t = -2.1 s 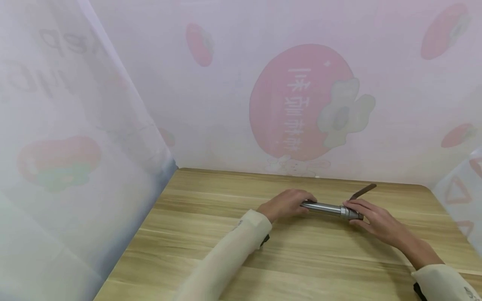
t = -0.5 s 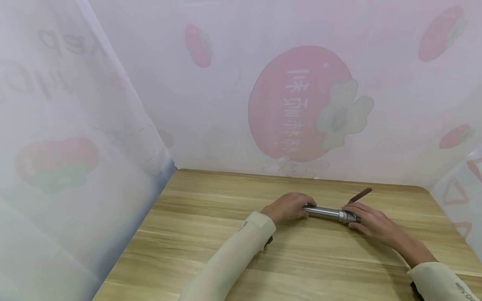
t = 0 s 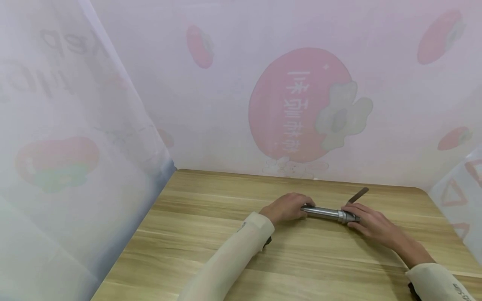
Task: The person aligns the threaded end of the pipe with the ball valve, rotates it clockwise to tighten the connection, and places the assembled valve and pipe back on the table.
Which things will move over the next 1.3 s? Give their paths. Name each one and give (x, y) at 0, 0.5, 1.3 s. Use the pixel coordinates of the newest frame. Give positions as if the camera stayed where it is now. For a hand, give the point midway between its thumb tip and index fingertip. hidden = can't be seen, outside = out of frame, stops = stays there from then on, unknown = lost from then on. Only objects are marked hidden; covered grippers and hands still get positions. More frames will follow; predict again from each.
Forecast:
left hand: (301, 210) (299, 209) (278, 201)
right hand: (334, 216) (334, 215) (320, 208)

